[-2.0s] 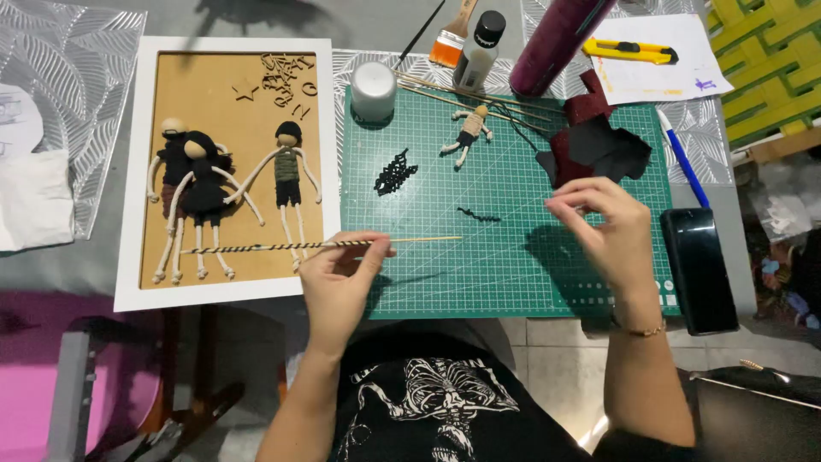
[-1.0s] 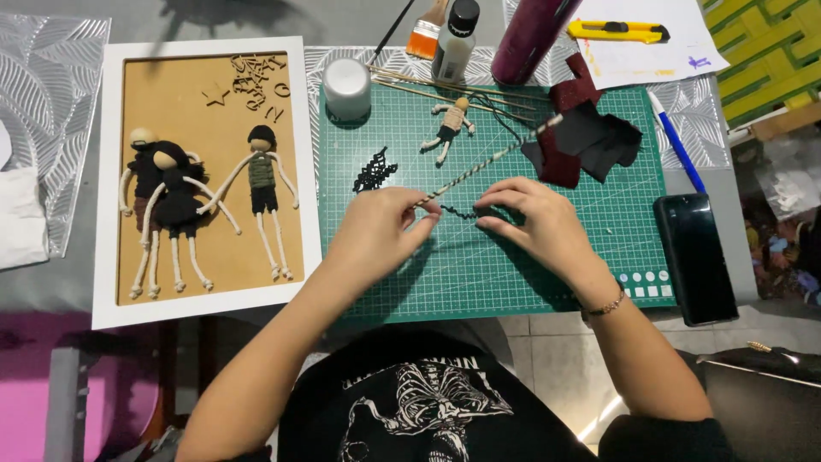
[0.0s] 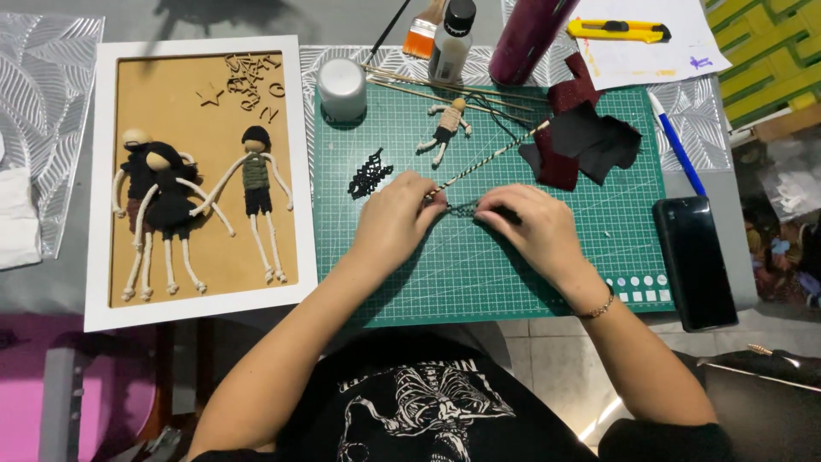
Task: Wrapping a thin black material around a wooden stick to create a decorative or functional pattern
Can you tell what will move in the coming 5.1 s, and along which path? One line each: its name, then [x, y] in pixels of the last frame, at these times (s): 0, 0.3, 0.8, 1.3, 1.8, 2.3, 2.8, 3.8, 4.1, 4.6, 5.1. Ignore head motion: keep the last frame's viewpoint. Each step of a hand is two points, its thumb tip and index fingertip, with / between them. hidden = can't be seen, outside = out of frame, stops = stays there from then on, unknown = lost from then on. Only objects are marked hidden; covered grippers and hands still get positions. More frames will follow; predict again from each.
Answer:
wooden stick wrapped with black yarn: [467, 171] [459, 161] [465, 166] [459, 165] [455, 154] [457, 157] [452, 151] [428, 130] [422, 128] [439, 142] [447, 141]
short curly black yarn strand: [460, 207] [466, 205] [472, 205] [474, 199] [473, 198] [480, 206] [473, 204] [471, 204] [475, 204] [479, 214] [482, 220]
left hand: [440, 209]/[439, 203] [444, 206]/[440, 201] [451, 211]/[449, 201] [455, 205]/[454, 197] [453, 203]/[453, 188] [458, 208]/[457, 190] [456, 206]/[453, 188] [463, 212]/[459, 188] [457, 208]/[450, 185] [458, 212]/[450, 193] [462, 224]/[453, 201]
right hand: [481, 214]/[478, 211] [488, 209]/[486, 209] [496, 203]/[494, 209] [492, 208]/[488, 208] [496, 206]/[492, 204] [501, 209]/[505, 224] [512, 200]/[492, 202] [468, 213]/[500, 204] [490, 215]/[521, 215] [506, 222]/[537, 229] [511, 222]/[539, 224]

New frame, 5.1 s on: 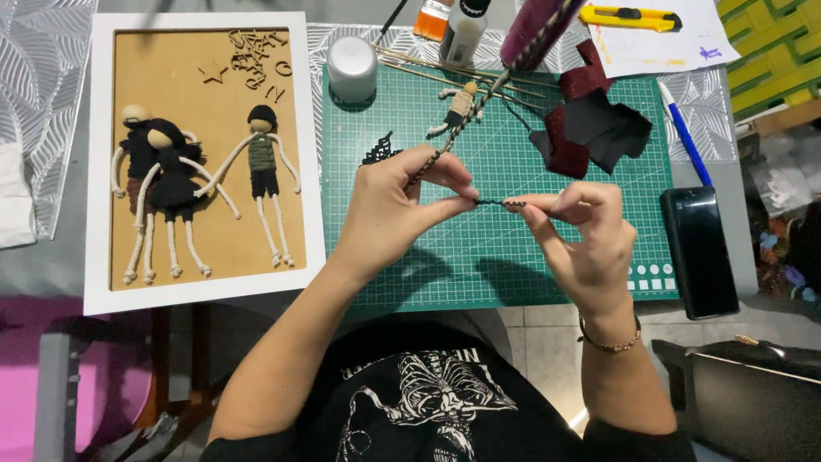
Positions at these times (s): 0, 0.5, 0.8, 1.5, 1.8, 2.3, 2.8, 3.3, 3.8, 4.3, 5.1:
wooden stick wrapped with black yarn: [467, 121] [484, 136] [486, 138] [483, 141] [470, 135] [430, 110] [429, 108] [453, 145] [463, 161] [474, 172] [464, 159]
short curly black yarn strand: [498, 203] [497, 202] [495, 204] [494, 206] [491, 205] [482, 197] [482, 197] [468, 203] [469, 202] [461, 204] [455, 196]
left hand: [479, 206]/[471, 182] [473, 207]/[474, 189] [471, 203]/[474, 185] [474, 207]/[467, 192] [468, 202]/[461, 186] [444, 188]/[434, 172] [446, 187]/[437, 172] [438, 212]/[442, 181] [436, 215]/[435, 201] [448, 211]/[446, 208] [445, 202]/[440, 196]
right hand: [526, 205]/[555, 207] [526, 204]/[555, 206] [523, 204]/[554, 204] [522, 206]/[551, 207] [519, 207]/[548, 202] [526, 207]/[556, 202] [519, 211]/[548, 196] [494, 205]/[500, 179] [521, 200]/[515, 186] [469, 204]/[471, 197] [465, 202]/[464, 194]

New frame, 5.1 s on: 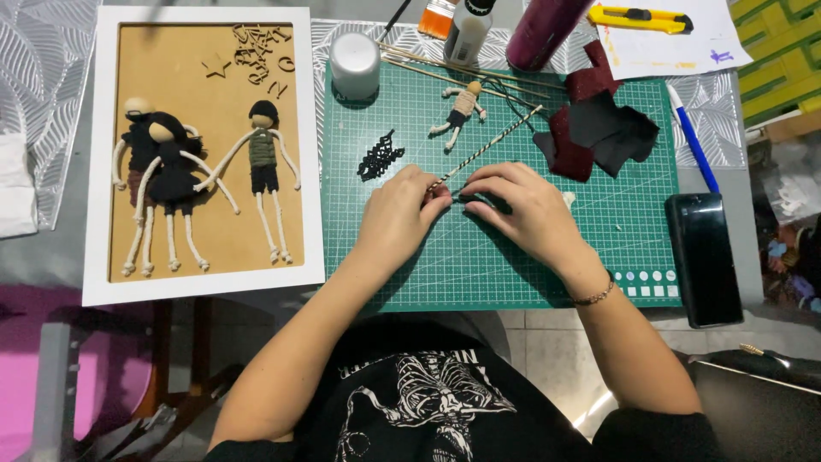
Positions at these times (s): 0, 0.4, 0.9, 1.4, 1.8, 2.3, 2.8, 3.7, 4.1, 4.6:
wooden stick wrapped with black yarn: [467, 159] [463, 155] [473, 164] [483, 191] [458, 227] [433, 217] [431, 221] [402, 222] [394, 220] [351, 234]
left hand: [446, 202]/[441, 197] [445, 209]/[440, 196] [443, 206]/[442, 201] [444, 228]/[451, 210] [432, 253]/[443, 221] [434, 238]/[430, 221] [450, 239]/[449, 224] [459, 230]/[461, 222] [465, 234]/[458, 228] [492, 251]/[492, 241]
right hand: [466, 203]/[466, 195] [486, 200]/[484, 187] [488, 208]/[489, 203] [531, 197]/[543, 180] [548, 203]/[542, 202] [557, 218]/[552, 217] [551, 232]/[550, 229] [533, 246]/[548, 224] [530, 239]/[531, 238] [534, 242]/[532, 241]

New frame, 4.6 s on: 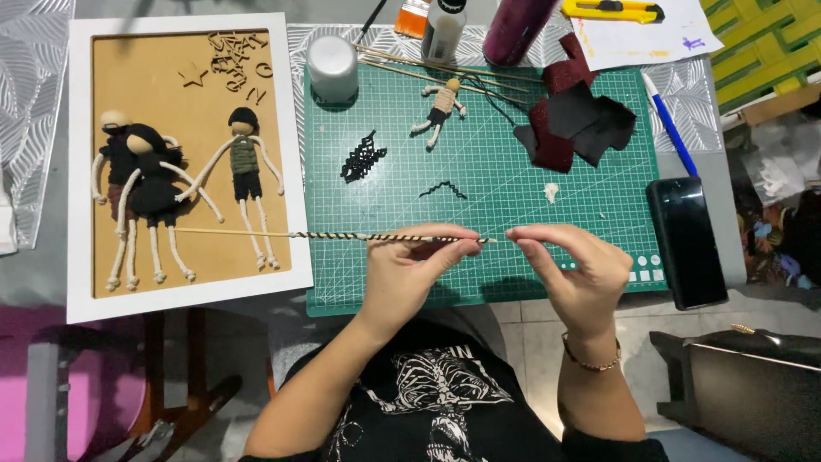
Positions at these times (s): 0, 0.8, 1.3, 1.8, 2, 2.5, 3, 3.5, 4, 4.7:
wooden stick wrapped with black yarn: [336, 235] [318, 250] [332, 252] [332, 219] [342, 216] [347, 213] [345, 244] [322, 253] [362, 221] [367, 224]
left hand: [478, 245]/[477, 235] [483, 255]/[487, 253] [488, 268]/[493, 265] [486, 260]/[475, 245] [476, 242]/[465, 233] [484, 239]/[473, 229] [491, 250]/[482, 237] [480, 255]/[469, 247] [490, 259]/[483, 243] [503, 260]/[493, 240]
right hand: [518, 233]/[516, 233] [505, 243]/[506, 252] [496, 257]/[496, 265] [492, 252]/[483, 269] [497, 256]/[498, 239] [496, 243]/[491, 245] [508, 237]/[506, 239] [544, 206]/[536, 210] [556, 187]/[557, 189] [507, 256]/[506, 255]

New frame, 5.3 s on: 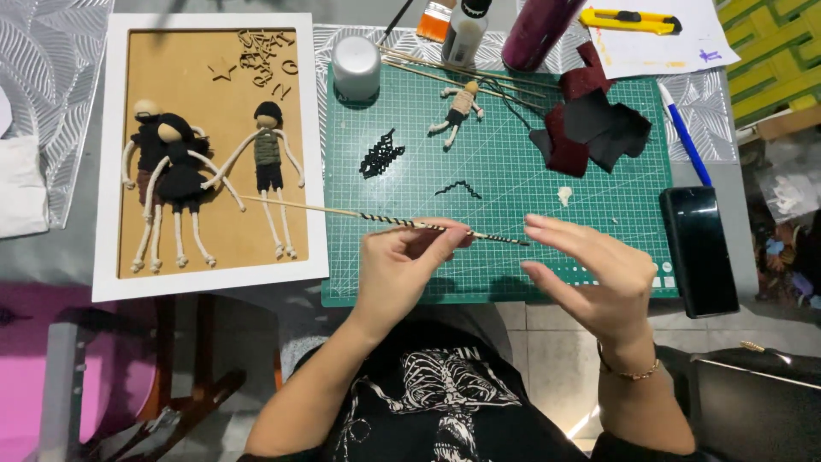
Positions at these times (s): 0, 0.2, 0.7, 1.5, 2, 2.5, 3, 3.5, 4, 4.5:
wooden stick wrapped with black yarn: [385, 219] [386, 223] [402, 233] [401, 214] [399, 203] [400, 206] [388, 215] [396, 200] [397, 213] [395, 225]
left hand: [466, 234]/[468, 232] [471, 236]/[472, 232] [471, 236]/[475, 234] [486, 245]/[486, 240] [477, 219]/[475, 214] [488, 219]/[483, 216] [482, 222]/[480, 218] [463, 219]/[463, 211] [468, 231]/[467, 220] [476, 245]/[479, 231]
right hand: [522, 253]/[526, 236] [495, 239]/[492, 237] [490, 231]/[494, 233] [496, 247]/[486, 264] [499, 236]/[484, 237] [500, 223]/[500, 223] [524, 210]/[523, 212] [564, 181]/[569, 178] [569, 205]/[565, 194] [508, 255]/[506, 244]

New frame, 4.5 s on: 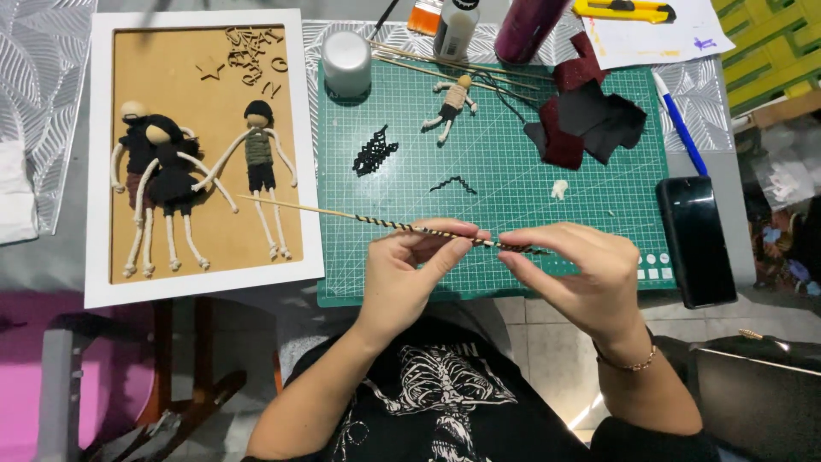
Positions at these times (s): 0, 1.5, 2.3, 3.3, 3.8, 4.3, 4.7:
wooden stick wrapped with black yarn: [390, 225] [391, 239] [390, 233] [392, 220] [395, 225] [382, 249] [382, 239]
left hand: [473, 243]/[474, 228] [485, 264]/[475, 249] [487, 263]/[483, 258] [492, 268]/[488, 263] [493, 269]/[489, 264] [494, 282]/[488, 263] [486, 270]/[484, 262]
right hand: [504, 253]/[502, 242] [514, 257]/[508, 258] [499, 266]/[510, 256] [504, 270]/[505, 269] [512, 268]/[511, 277] [504, 267]/[510, 278] [507, 272]/[495, 262]

